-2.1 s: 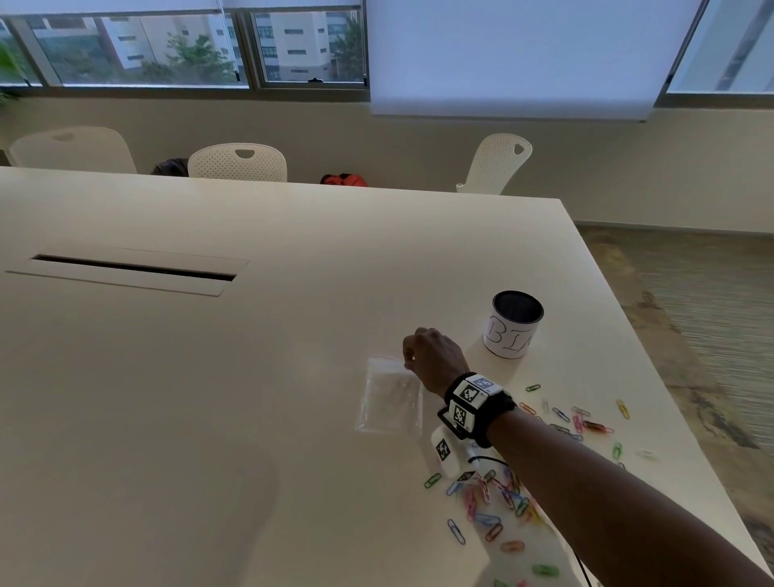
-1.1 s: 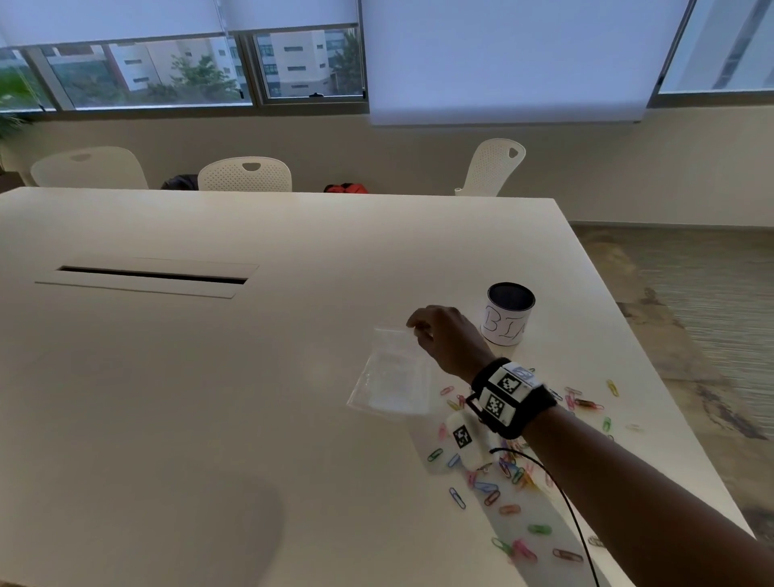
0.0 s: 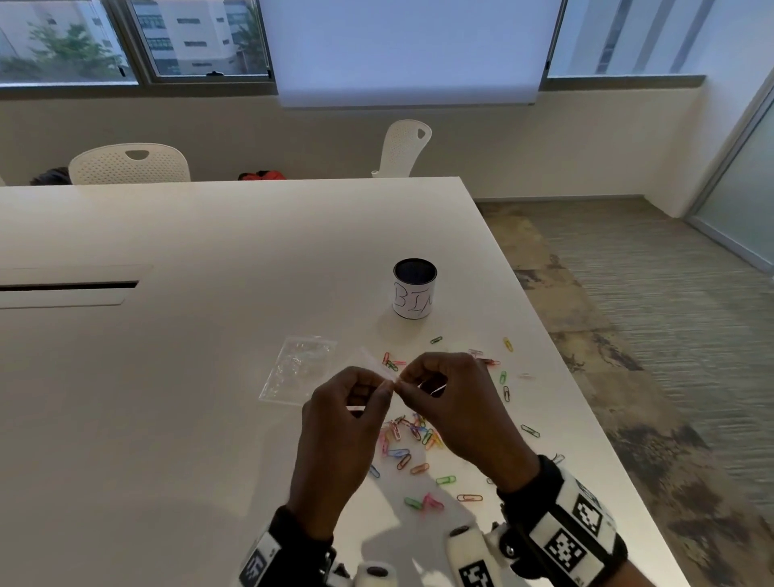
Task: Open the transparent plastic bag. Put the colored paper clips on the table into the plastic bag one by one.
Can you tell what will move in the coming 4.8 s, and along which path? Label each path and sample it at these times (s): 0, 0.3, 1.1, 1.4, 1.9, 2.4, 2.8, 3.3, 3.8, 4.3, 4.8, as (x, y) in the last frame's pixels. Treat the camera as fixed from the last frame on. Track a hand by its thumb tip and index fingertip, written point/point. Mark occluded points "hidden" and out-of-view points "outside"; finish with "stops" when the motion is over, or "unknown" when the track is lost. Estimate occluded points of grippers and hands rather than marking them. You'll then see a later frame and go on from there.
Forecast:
transparent plastic bag: (373, 375) (392, 400) (384, 347) (383, 340) (373, 344) (376, 347) (380, 347) (384, 346) (373, 351) (351, 358) (350, 367)
left hand: (388, 384)/(390, 386) (395, 389)/(393, 387) (384, 350)/(389, 357) (379, 350)/(386, 352) (386, 355)/(388, 351) (388, 354)/(385, 348) (373, 342)/(369, 336) (397, 357)/(370, 333) (392, 393)/(374, 320) (368, 389)/(349, 333) (370, 398)/(350, 341)
right hand: (397, 385)/(399, 386) (398, 398)/(401, 397) (382, 367)/(396, 369) (393, 362)/(394, 361) (395, 360)/(401, 357) (386, 345)/(386, 342) (394, 342)/(403, 333) (403, 343)/(407, 341) (386, 345)/(391, 342) (440, 345)/(435, 332) (414, 374)/(418, 351)

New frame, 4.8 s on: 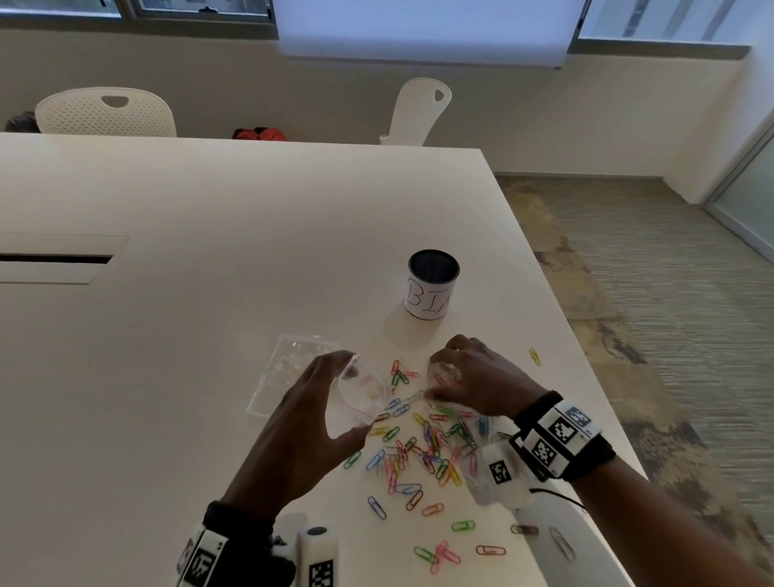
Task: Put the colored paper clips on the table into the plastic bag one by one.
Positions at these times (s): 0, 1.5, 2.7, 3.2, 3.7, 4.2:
transparent plastic bag: (357, 393) (374, 396) (330, 393) (330, 394) (342, 395) (351, 401)
left hand: (380, 435)/(358, 361) (392, 429)/(373, 365) (347, 426)/(327, 369) (352, 426)/(332, 370) (365, 431)/(346, 370) (374, 436)/(354, 376)
right hand: (429, 393)/(433, 361) (387, 360)/(388, 351) (388, 370)/(379, 370) (395, 399)/(394, 396) (413, 420)/(398, 395) (427, 394)/(421, 396)

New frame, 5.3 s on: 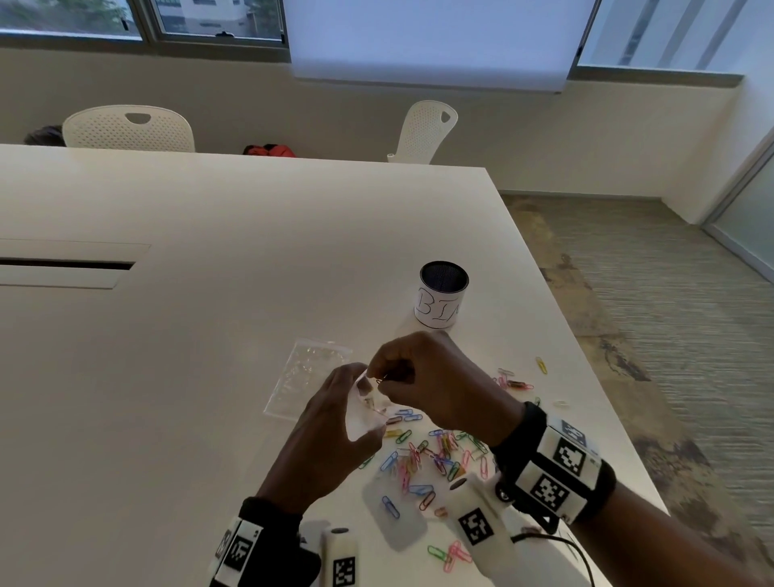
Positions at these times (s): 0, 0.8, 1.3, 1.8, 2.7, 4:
transparent plastic bag: (365, 407) (336, 401) (354, 400) (368, 398) (376, 401) (376, 407)
left hand: (388, 432)/(373, 375) (354, 429)/(336, 374) (372, 430)/(355, 376) (383, 429)/(370, 373) (392, 431)/(379, 375) (396, 433)/(384, 378)
right hand: (377, 388)/(371, 377) (360, 466)/(355, 440) (399, 434)/(396, 417) (398, 452)/(387, 436) (424, 423)/(418, 427) (393, 378)/(384, 365)

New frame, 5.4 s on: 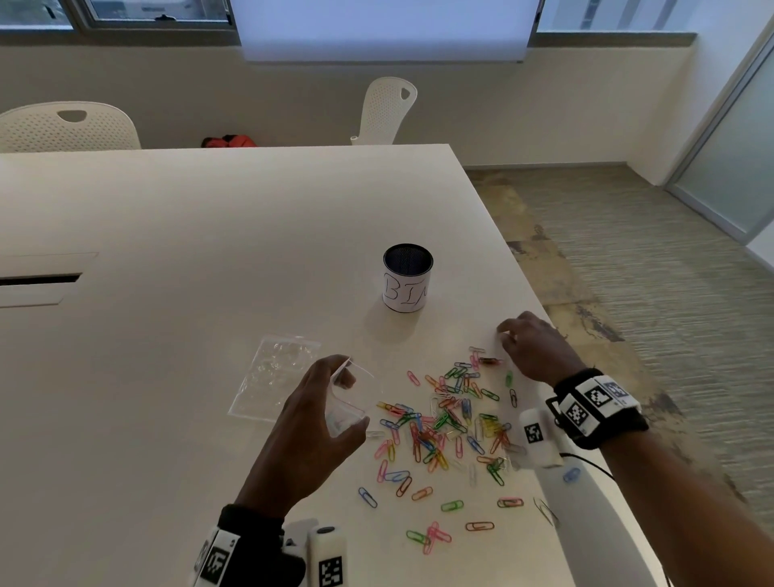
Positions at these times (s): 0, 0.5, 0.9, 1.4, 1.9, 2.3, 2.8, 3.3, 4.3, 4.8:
red paper clip: hidden hidden hidden (432, 360) (354, 388) hidden hidden hidden hidden hidden
right hand: (500, 336)/(496, 332) (441, 397)/(437, 374) (450, 393)/(443, 390) (435, 365)/(436, 353) (354, 385)/(356, 372) (369, 364)/(364, 354) (440, 348)/(433, 342) (434, 384)/(414, 385) (429, 407)/(420, 413) (435, 385)/(431, 376)

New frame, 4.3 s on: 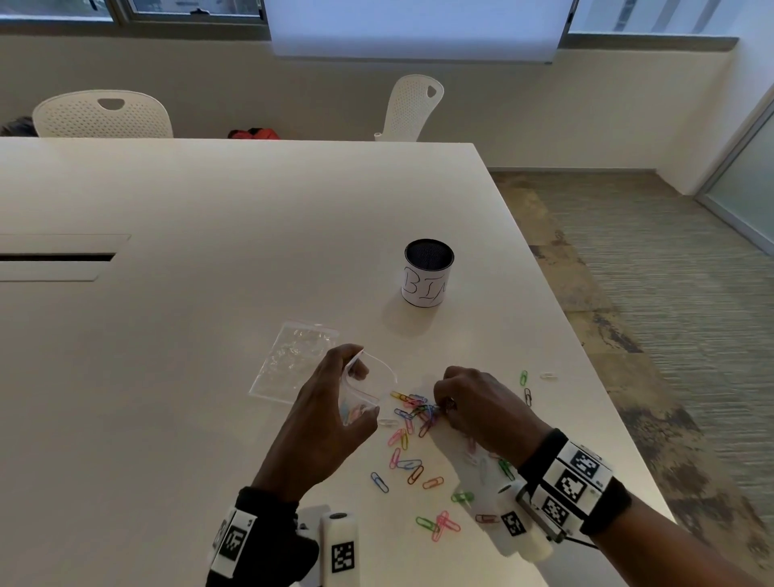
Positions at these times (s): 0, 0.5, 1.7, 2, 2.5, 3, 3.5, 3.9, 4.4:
dark paper clip: hidden hidden hidden hidden hidden hidden (421, 415) (425, 387) (370, 381)
right hand: (443, 399)/(435, 405) (451, 378)/(448, 369) (405, 355)/(397, 347) (400, 423)/(390, 386) (412, 429)/(399, 398) (420, 424)/(409, 413) (422, 405)/(422, 411) (423, 379)/(418, 370) (360, 370)/(351, 360)

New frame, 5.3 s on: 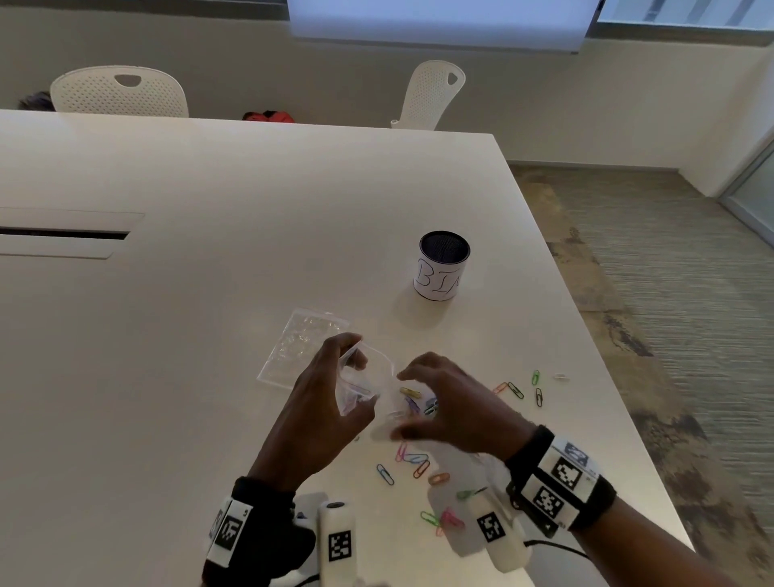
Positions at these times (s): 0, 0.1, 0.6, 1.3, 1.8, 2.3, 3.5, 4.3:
blue paper clip: (385, 474) (385, 474) hidden hidden hidden (432, 398) hidden hidden
right hand: (393, 440)/(396, 380) (386, 473)/(386, 389) (396, 433)/(388, 418) (415, 478)/(387, 427) (424, 442)/(409, 431) (442, 400)/(440, 396) (451, 383)/(434, 371) (435, 449)/(420, 412)

